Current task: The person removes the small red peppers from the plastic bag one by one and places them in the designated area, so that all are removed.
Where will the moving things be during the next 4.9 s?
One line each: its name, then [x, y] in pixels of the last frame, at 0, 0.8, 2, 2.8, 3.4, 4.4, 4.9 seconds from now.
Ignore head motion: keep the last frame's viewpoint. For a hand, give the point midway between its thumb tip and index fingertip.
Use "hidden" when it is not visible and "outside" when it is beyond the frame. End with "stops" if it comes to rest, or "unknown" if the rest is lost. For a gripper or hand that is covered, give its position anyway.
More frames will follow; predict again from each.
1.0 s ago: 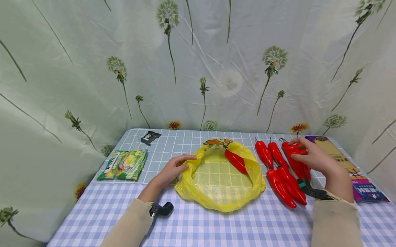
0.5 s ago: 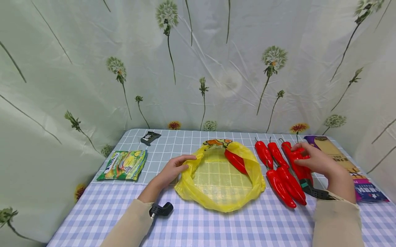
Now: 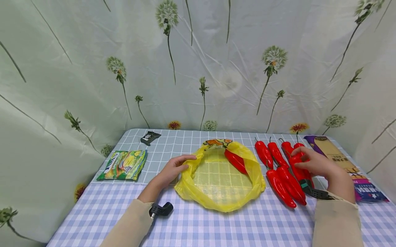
red pepper: [300, 171] [301, 179] stops
right hand: [293, 162] [294, 166] [281, 147] [260, 143] [243, 147] [230, 157] [227, 159]

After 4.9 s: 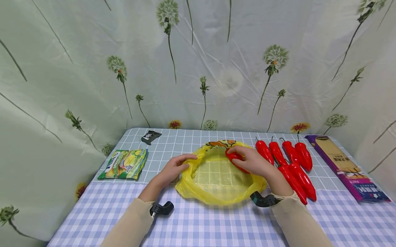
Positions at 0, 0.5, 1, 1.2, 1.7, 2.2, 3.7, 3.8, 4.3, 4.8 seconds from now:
red pepper: [238, 162] [233, 161] [231, 168] [230, 171] [230, 177] [234, 169] [282, 155] [284, 155] [298, 155] hidden
right hand: [228, 158] [226, 163] [224, 167] [223, 169] [220, 174] [225, 163] [275, 145] [278, 144] [292, 146] unknown

